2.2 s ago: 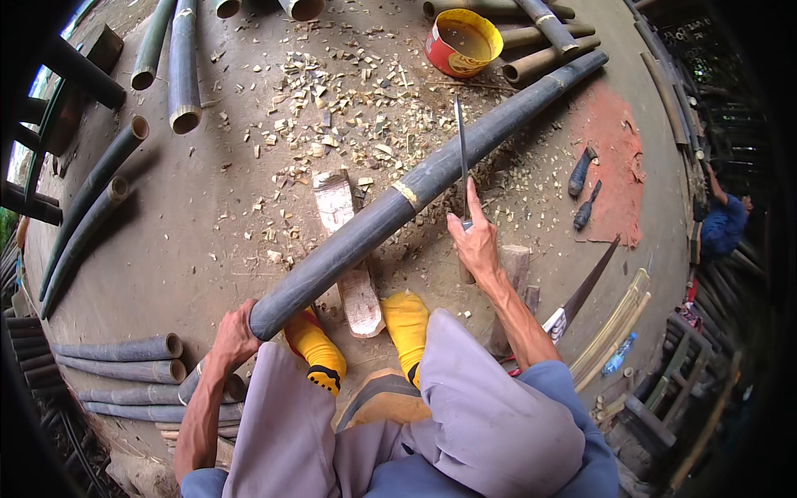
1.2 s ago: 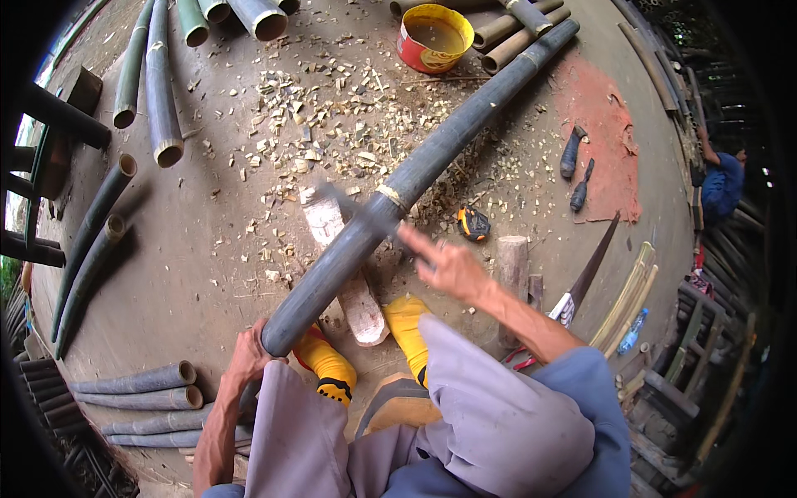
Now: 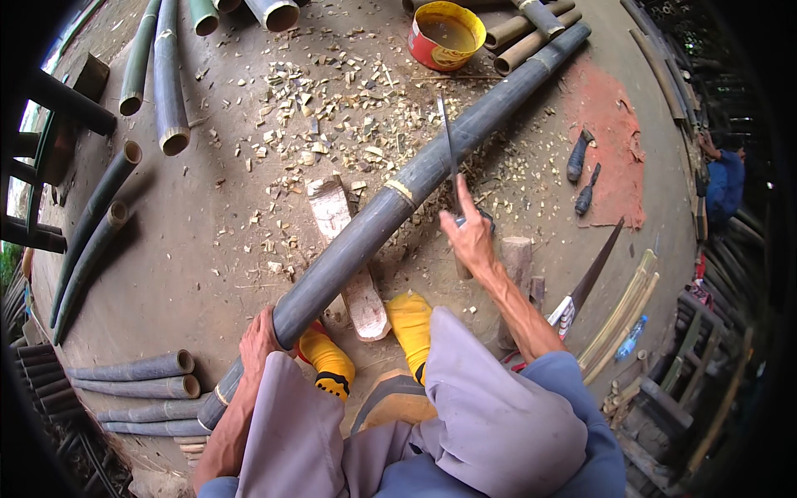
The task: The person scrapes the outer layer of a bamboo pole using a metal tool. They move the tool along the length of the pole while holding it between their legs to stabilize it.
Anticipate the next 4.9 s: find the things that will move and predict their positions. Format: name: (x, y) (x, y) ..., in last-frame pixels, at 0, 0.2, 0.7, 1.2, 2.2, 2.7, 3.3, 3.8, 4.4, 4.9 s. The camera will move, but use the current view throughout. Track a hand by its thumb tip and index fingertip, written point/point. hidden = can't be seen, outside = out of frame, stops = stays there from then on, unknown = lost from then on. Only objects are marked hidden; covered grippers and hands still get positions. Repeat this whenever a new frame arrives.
dark gray bamboo pole: (376, 220) (377, 220) (376, 225) (375, 226) (359, 224) (338, 259) (333, 269) (331, 271) stops
machete: (453, 177) (422, 196) (391, 230) (394, 223) (501, 206) (424, 233) (413, 237) (468, 213) (463, 213) (415, 230)
left hand: (290, 349)/(272, 310) (290, 351)/(275, 315) (287, 355)/(282, 320) (283, 355)/(281, 317) (281, 334)/(269, 290) (262, 353)/(254, 315) (256, 345)/(245, 316) (255, 350)/(243, 320) (253, 352)/(240, 324) (254, 356)/(241, 327)
right hand: (438, 229)/(447, 186) (435, 238)/(436, 196) (434, 246)/(437, 203) (426, 255)/(425, 214) (474, 253)/(477, 246) (434, 262)/(435, 271) (432, 253)/(431, 260) (441, 239)/(441, 243) (437, 238)/(438, 244) (410, 266)/(415, 257)

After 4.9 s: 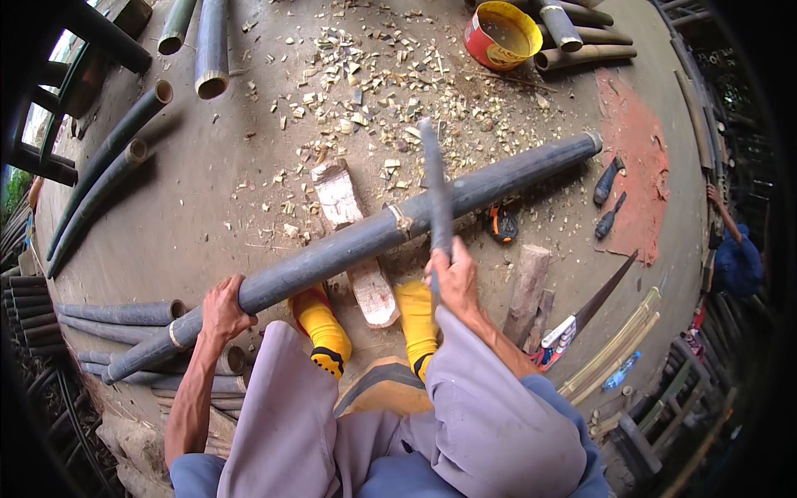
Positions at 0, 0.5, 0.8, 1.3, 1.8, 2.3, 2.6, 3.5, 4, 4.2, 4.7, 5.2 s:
dark gray bamboo pole: (342, 249) (368, 233) (357, 236) (372, 226) (364, 233) (363, 233) (370, 228) (365, 233) (367, 230) (361, 232) (367, 232) (357, 234)
machete: (441, 218) (421, 220) (543, 193) (422, 216) (483, 187) (444, 208) (455, 195) (477, 189) (464, 188) (405, 234) (401, 248) (476, 189)
left hand: (252, 318)/(244, 286) (281, 314)/(273, 283) (280, 314)/(272, 282) (280, 309)/(271, 274) (282, 313)/(274, 280) (295, 303)/(282, 269) (295, 301)/(279, 265) (293, 304)/(284, 266) (296, 300)/(284, 260) (293, 305)/(282, 265) (290, 306)/(280, 266) (296, 308)/(288, 267)
right hand: (430, 252)/(436, 244) (420, 274)/(429, 232) (508, 214)/(537, 190) (413, 272)/(427, 230) (447, 238)/(467, 199) (451, 239)/(471, 200) (440, 246)/(458, 204) (455, 234)/(473, 191) (448, 240)/(465, 199) (437, 256)/(449, 211) (430, 269)/(438, 223) (450, 244)/(471, 204)

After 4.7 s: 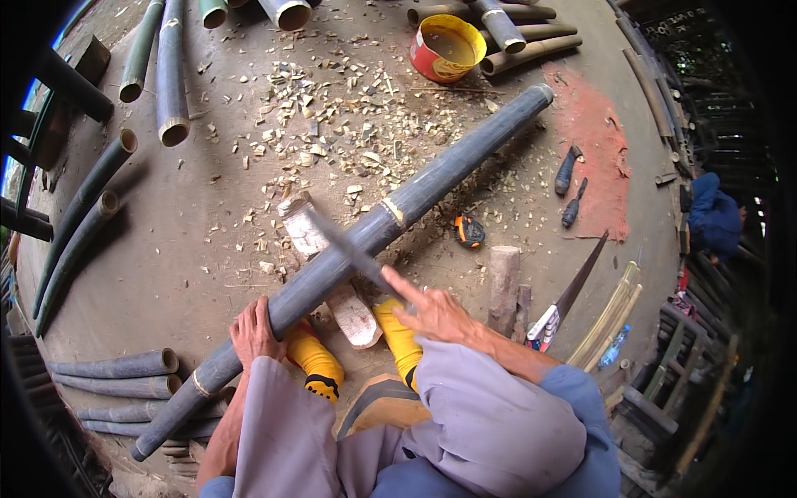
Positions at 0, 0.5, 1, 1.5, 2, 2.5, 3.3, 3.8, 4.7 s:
dark gray bamboo pole: (336, 259) (328, 263) (334, 261) (330, 264) (327, 264) (327, 264) (327, 267) (331, 266) (268, 318)
machete: (371, 270) (434, 202) (436, 202) (380, 237) (366, 265) (401, 224) (429, 201) (465, 198) (379, 257)
left hand: (275, 342)/(259, 305) (281, 344)/(266, 304) (287, 335)/(267, 295) (283, 341)/(271, 303) (283, 336)/(269, 300) (284, 337)/(265, 299) (284, 335)/(269, 294) (282, 344)/(270, 306) (260, 348)/(247, 314)
right hand: (403, 285)/(402, 240) (417, 259)/(431, 217) (418, 254)/(429, 214) (408, 264)/(417, 220) (403, 286)/(399, 245) (411, 264)/(419, 221) (412, 263)/(424, 221) (447, 237)/(468, 205) (400, 296)/(398, 257)

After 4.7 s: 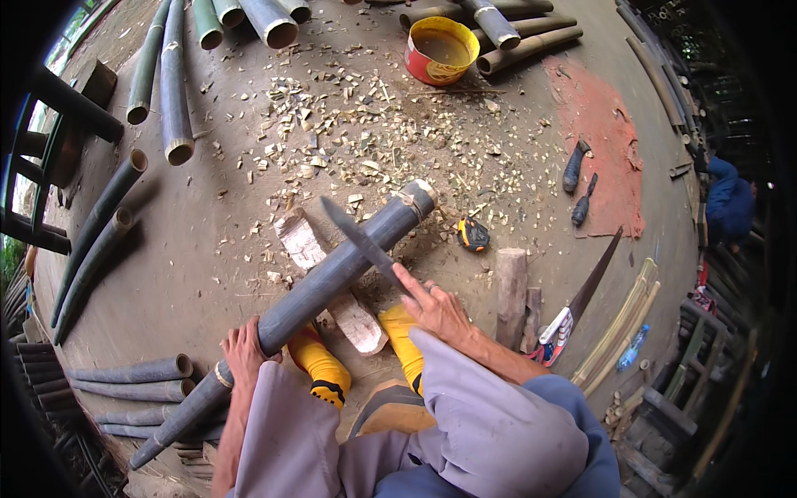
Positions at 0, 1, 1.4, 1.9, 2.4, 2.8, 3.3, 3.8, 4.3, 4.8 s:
dark gray bamboo pole: (280, 324) (295, 313) (293, 312) stops
machete: (384, 264) (390, 256) (377, 271) (488, 190) (409, 251) (462, 193) (412, 244) (436, 218) (472, 187) (464, 186)
left hand: (272, 352)/(259, 320) (289, 336)/(272, 308) (288, 338)/(270, 310) (282, 339)/(266, 313) (282, 347)/(269, 316) (285, 346)/(272, 314) (289, 341)/(271, 308) (286, 341)/(272, 309) (288, 340)/(273, 307) (286, 347)/(274, 311)
right hand: (406, 303)/(402, 264) (424, 266)/(428, 230) (418, 277)/(414, 244) (469, 222)/(473, 192) (439, 258)/(443, 224) (457, 237)/(463, 206) (451, 247)/(456, 215) (452, 245)/(454, 214) (468, 220)/(475, 195) (456, 233)/(459, 204)

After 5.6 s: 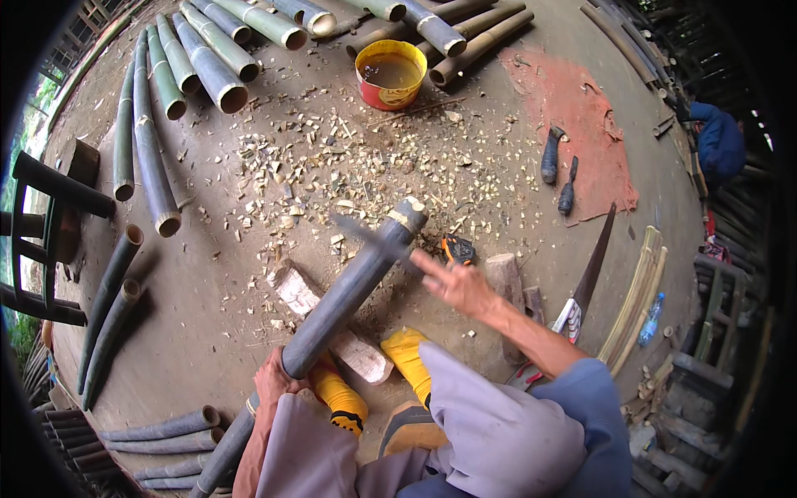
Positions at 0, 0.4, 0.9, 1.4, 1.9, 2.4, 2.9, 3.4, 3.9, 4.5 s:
dark gray bamboo pole: (299, 355) (298, 355) (299, 354) (302, 353) (304, 351) (305, 350) (308, 348) (305, 347) (283, 380) (304, 383)
machete: (401, 255) (442, 203) (424, 220) (396, 266) (413, 224) (451, 205) (414, 245) (403, 260) (566, 165) (566, 204)
left hand: (305, 381)/(287, 355) (305, 382)/(290, 351) (301, 384)/(297, 351) (310, 371)/(288, 342) (311, 376)/(295, 347) (314, 367)/(291, 336) (314, 374)/(299, 342) (311, 374)/(300, 339) (282, 407)/(263, 383) (300, 413)/(286, 388)
right hand: (430, 275)/(423, 245) (445, 238)/(445, 211) (438, 253)/(435, 224) (432, 267)/(428, 234) (433, 254)/(430, 225) (442, 238)/(442, 208) (440, 255)/(436, 226) (439, 257)/(436, 226) (551, 183)/(578, 162) (543, 200)/(553, 156)

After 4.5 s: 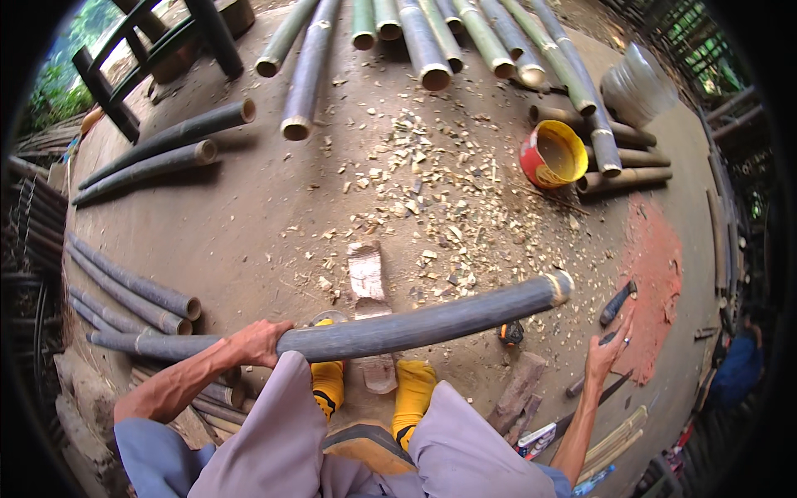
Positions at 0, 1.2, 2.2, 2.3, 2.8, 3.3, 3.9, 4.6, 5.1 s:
dark gray bamboo pole: (311, 344) (260, 315) (359, 288) (356, 247) (427, 223) (377, 139) (335, 15) (287, 20) (287, 20)
machete: (605, 354) (600, 369) (600, 369) (600, 369) (600, 369) (600, 369) hidden hidden hidden
dark green-black bamboo pole: (162, 137) (162, 137) (162, 137) (162, 137) (162, 137) (162, 137) (162, 137) (176, 140) (163, 170)
left hand: (288, 365)/(291, 336) (269, 335)/(282, 310) (446, 407)/(484, 389) (457, 414)/(495, 396) (427, 354)/(454, 358) (376, 273)/(392, 244) (263, 273)/(253, 251) (253, 293)/(249, 277) (257, 275)/(252, 264)
right hand: (596, 340)/(628, 313) (538, 371)/(544, 342) (559, 459)/(581, 456) (545, 472)/(570, 469) (500, 487)/(527, 472) (460, 395)/(491, 359) (365, 97)/(388, 67) (252, 135)/(250, 107) (251, 184)/(242, 152)

